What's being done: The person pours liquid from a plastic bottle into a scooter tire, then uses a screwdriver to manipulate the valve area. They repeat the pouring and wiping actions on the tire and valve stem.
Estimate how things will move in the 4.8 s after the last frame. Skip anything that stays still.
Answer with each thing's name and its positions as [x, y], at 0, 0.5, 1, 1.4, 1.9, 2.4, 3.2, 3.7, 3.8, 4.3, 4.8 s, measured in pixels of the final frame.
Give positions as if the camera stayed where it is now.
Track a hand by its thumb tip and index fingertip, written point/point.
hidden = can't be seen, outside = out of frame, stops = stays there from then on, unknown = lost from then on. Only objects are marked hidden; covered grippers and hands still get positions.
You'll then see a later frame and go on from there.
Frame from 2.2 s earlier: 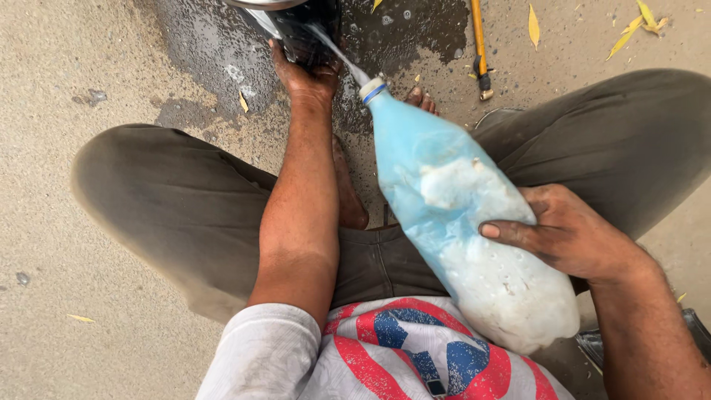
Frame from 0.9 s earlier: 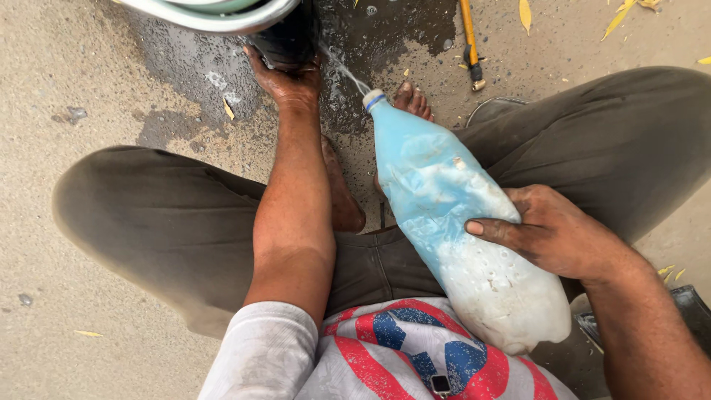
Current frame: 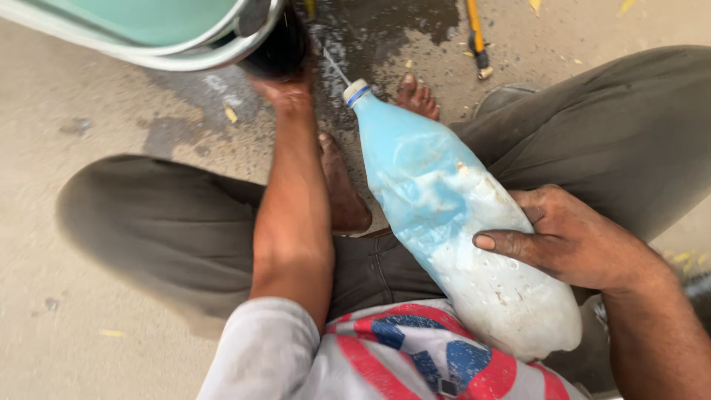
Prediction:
plastic bottle of blue liquid: [462, 222] [446, 228] [457, 206] [596, 103] [518, 17] [558, 32] [500, 35] [496, 48] [505, 53] [508, 47] [501, 57]
scooter wheel with black tire: [276, 47] [270, 33] [259, 24] [245, 33] [245, 33] [245, 33] [265, 49] [274, 49] [274, 46] [281, 41] [288, 41]
left hand: [233, 38]/[254, 2] [238, 50]/[264, 17] [254, 57]/[283, 36] [386, 40]/[388, 45] [434, 18]/outside [470, 33]/[494, 34] [236, 35]/[264, 12] [235, 40]/[262, 18] [236, 39]/[264, 14] [238, 39]/[265, 10] [236, 36]/[269, 4]
right hand: [475, 243]/[461, 233] [450, 232]/[440, 222] [479, 227]/[466, 215] [594, 182]/[604, 144] [477, 138]/[528, 41] [497, 142]/[552, 21] [532, 61]/[563, 22] [531, 71]/[539, 32] [539, 69]/[536, 33] [528, 68]/[512, 0] [524, 69]/[510, 14]

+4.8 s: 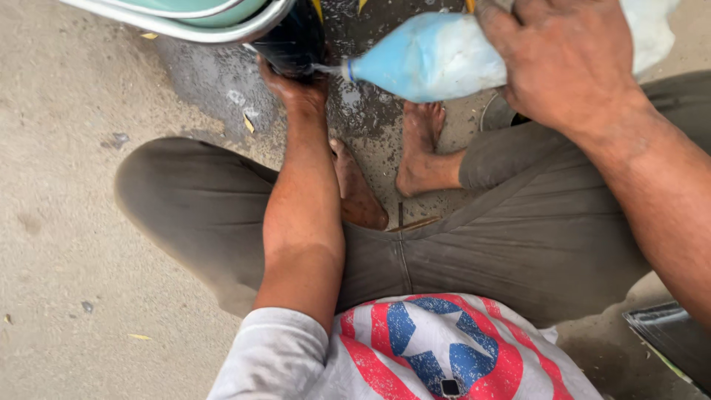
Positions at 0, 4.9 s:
plastic bottle of blue liquid: [489, 50] [476, 40]
right hand: [514, 60]/[492, 8] [511, 61]/[515, 19]

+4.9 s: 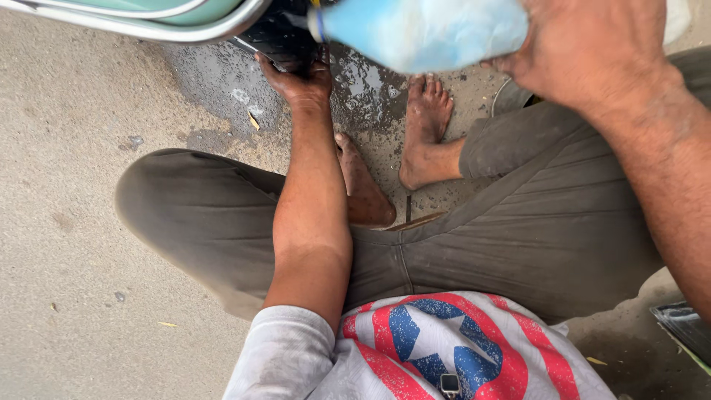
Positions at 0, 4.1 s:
scooter wheel with black tire: [278, 40] [268, 24]
left hand: [246, 49]/[277, 27] [248, 39]/[279, 8]

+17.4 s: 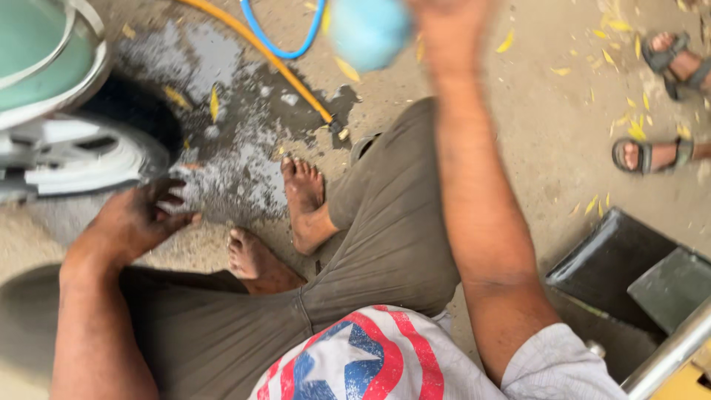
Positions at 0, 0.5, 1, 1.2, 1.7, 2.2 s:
plastic bottle of blue liquid: [372, 27] [527, 64] [499, 172] [495, 177] [475, 191] hidden
left hand: [191, 211]/[174, 180] [162, 220]/[134, 198] [193, 199]/[171, 164] [195, 198]/[174, 165] [181, 206]/[159, 172] [158, 189]/[134, 169]
right hand: outside [477, 81]/[502, 68] [403, 143]/[413, 138] [401, 142]/[409, 142] outside [141, 52]/[145, 45]

